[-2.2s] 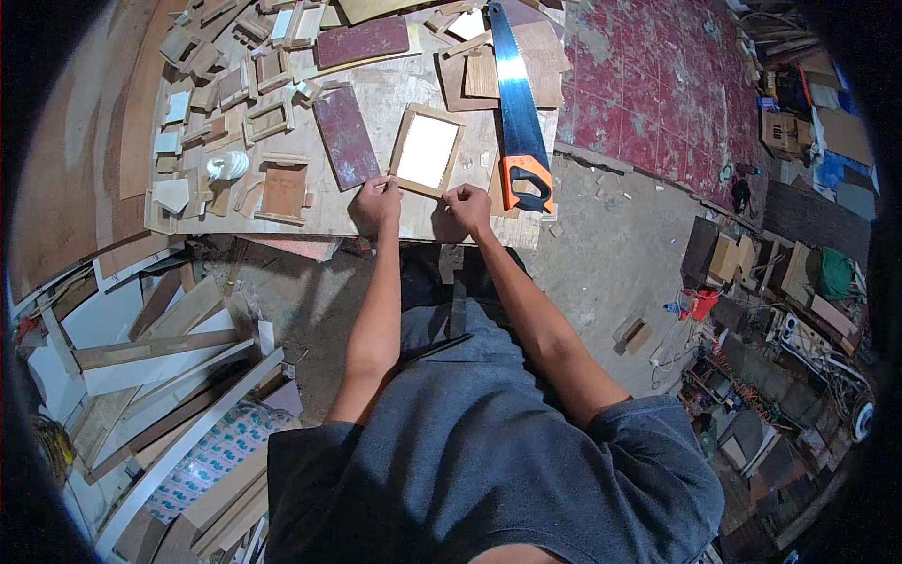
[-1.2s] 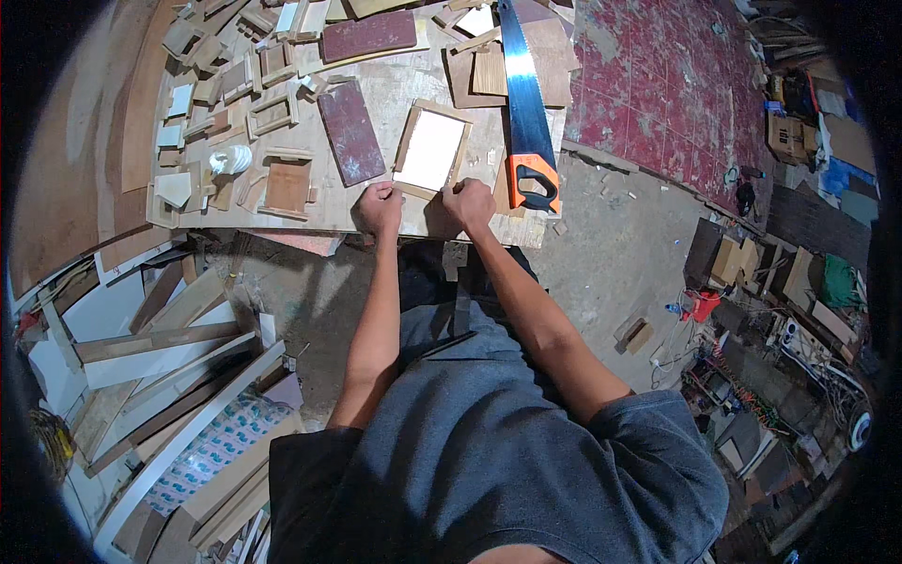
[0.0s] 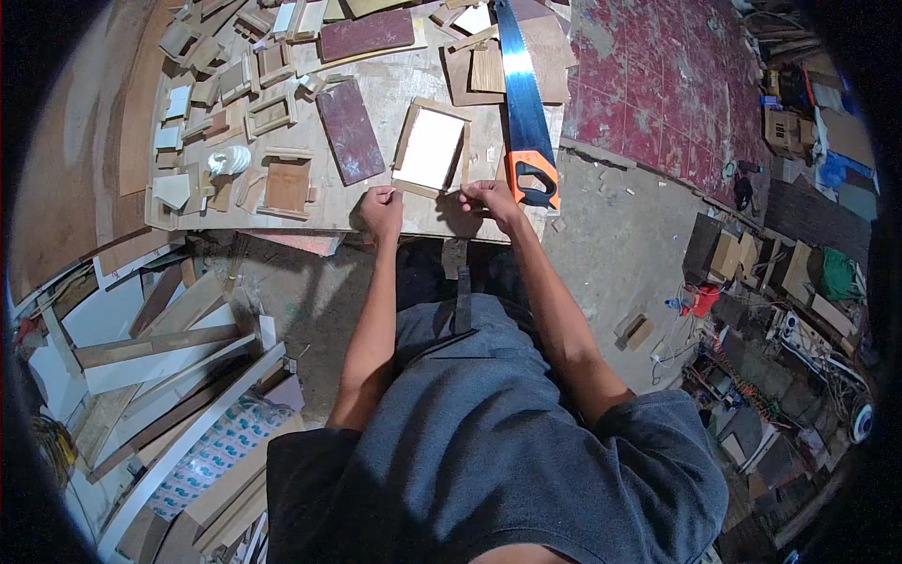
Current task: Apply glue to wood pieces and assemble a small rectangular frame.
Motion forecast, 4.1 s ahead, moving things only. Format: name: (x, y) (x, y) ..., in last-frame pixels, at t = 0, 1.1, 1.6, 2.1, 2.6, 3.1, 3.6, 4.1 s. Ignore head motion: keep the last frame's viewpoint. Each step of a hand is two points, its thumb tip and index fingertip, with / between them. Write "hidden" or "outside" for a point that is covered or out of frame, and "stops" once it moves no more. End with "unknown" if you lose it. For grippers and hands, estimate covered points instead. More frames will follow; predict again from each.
thin wooden strip: (465, 157) (469, 235) (467, 232) (465, 233) (463, 234) (460, 237) (466, 232) (417, 229)
left hand: (399, 191)/(389, 190) (467, 238)/(467, 234) (462, 233)/(464, 228) (459, 234)/(460, 229) (458, 232)/(457, 229) (455, 236)/(455, 233) (459, 228)/(460, 222) (425, 207)/(422, 197)
right hand: (464, 187)/(461, 193) (485, 241)/(485, 233) (475, 235)/(480, 227) (473, 236)/(479, 229) (471, 235)/(479, 229) (469, 242)/(470, 237) (472, 237)/(474, 234) (483, 200)/(485, 192)

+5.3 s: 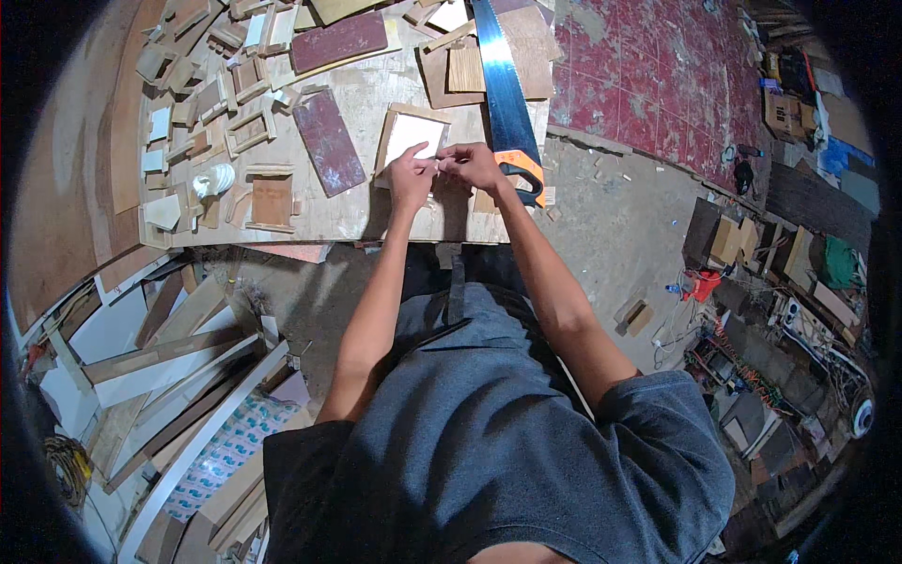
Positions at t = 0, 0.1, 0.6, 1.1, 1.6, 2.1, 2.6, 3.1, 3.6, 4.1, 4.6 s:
short wooden strip: (383, 185) (383, 185) (383, 185) (383, 185) (383, 185) (383, 185) (383, 185) (383, 185) (383, 185) (383, 185) (400, 208)
left hand: (438, 165)/(427, 143) (439, 161)/(428, 138) (429, 188)/(419, 177) (436, 189)/(427, 183) (434, 186)/(426, 183) (433, 184)/(425, 179) (434, 182)/(424, 180) (431, 180)/(432, 180) (432, 181)/(430, 179) (400, 197)/(394, 192) (395, 203)/(361, 190)
right hand: (445, 164)/(442, 160) (445, 166)/(442, 159) (449, 141)/(450, 136) (451, 141)/(454, 134) (449, 142)/(452, 136) (449, 136)/(454, 130) (449, 136)/(456, 132) (452, 136)/(458, 131) (473, 140)/(470, 139) (495, 211)/(496, 203) (448, 211)/(450, 198)

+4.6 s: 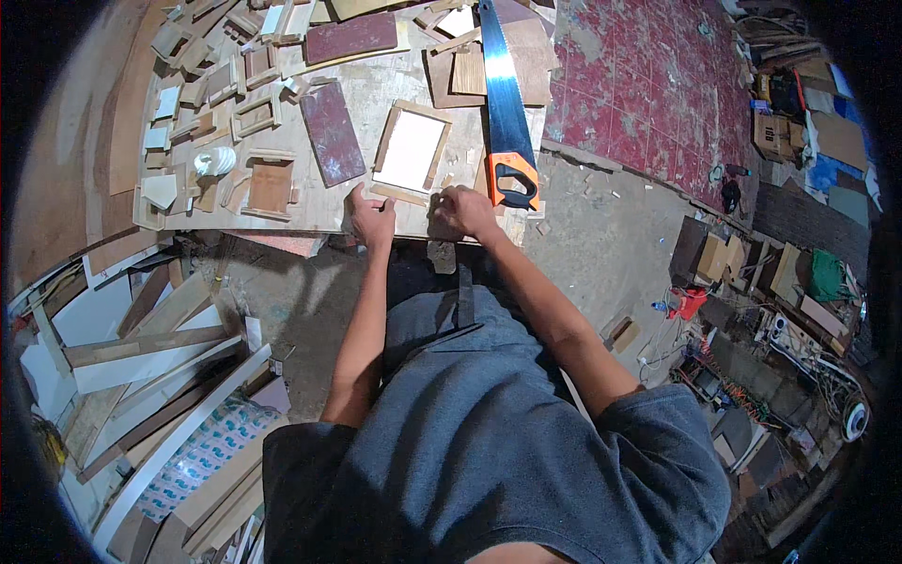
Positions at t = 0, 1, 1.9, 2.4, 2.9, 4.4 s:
left hand: (390, 200)/(359, 184) (380, 186)/(376, 186) (376, 178)/(371, 177) stops
right hand: (442, 211)/(445, 198) (437, 193)/(436, 191) stops

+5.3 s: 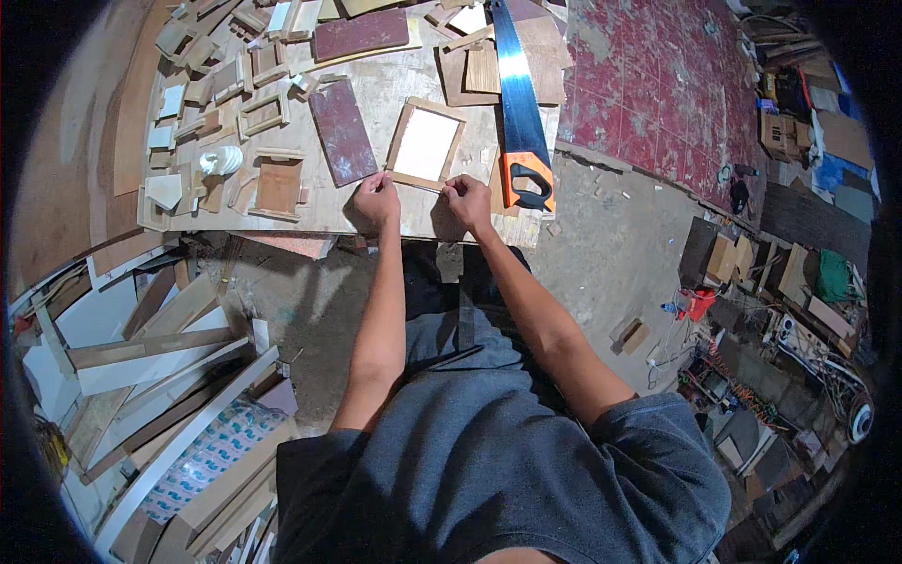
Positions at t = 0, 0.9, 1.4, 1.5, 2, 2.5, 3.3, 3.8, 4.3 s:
short wooden strip: (416, 182) (420, 181) (420, 183) (421, 184) (422, 184) (421, 185) (411, 230) (379, 262) (303, 315)
left hand: (386, 173)/(382, 172) (390, 172)/(386, 171) (392, 172)/(386, 173) (392, 171)/(385, 174) (393, 172)/(387, 175) (394, 174)/(388, 176) (384, 225)/(372, 207) (344, 247)/(337, 218) (281, 309)/(273, 292)
right hand: (447, 187)/(449, 185) (450, 188)/(452, 186) (449, 189)/(452, 186) (449, 189)/(452, 187) (456, 193)/(455, 192) (451, 185)/(456, 190) (485, 229)/(488, 242) (465, 164)/(471, 177) (231, 182)/(224, 158)

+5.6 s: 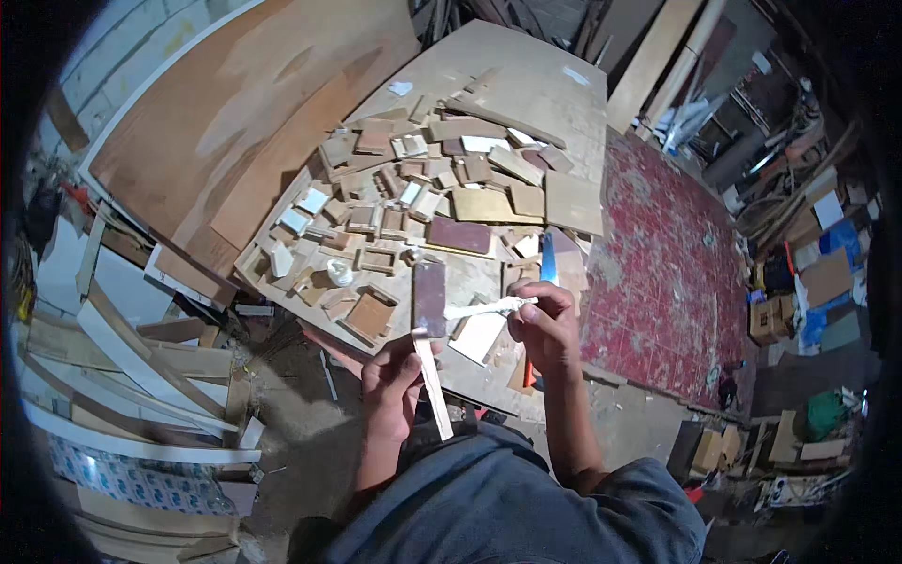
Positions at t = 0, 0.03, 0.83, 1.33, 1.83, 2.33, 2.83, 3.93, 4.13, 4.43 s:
short wooden strip: (433, 385) (445, 387) (590, 398) (601, 398) (594, 405) (598, 408) (612, 407) (367, 420) (361, 432) (355, 432)
glue-covered applicator stick: (486, 307) (509, 317) (612, 346) (626, 355) (622, 350) (628, 356) (636, 357) (358, 264) (345, 264) (348, 268)
left hand: (411, 359)/(414, 338) (427, 360)/(431, 339) (582, 377)/(591, 361) (595, 369)/(599, 354) (590, 367)/(598, 352) (595, 366)/(600, 353) (610, 369)/(614, 356) (349, 406)/(357, 397) (339, 419)/(348, 409) (333, 421)/(340, 412)
right hand: (520, 311)/(516, 294) (536, 318)/(534, 299) (645, 341)/(642, 337) (656, 349)/(656, 345) (646, 355)/(656, 346) (646, 370)/(659, 360) (654, 372)/(666, 363) (374, 259)/(375, 252) (352, 260)/(355, 259) (353, 267)/(357, 267)

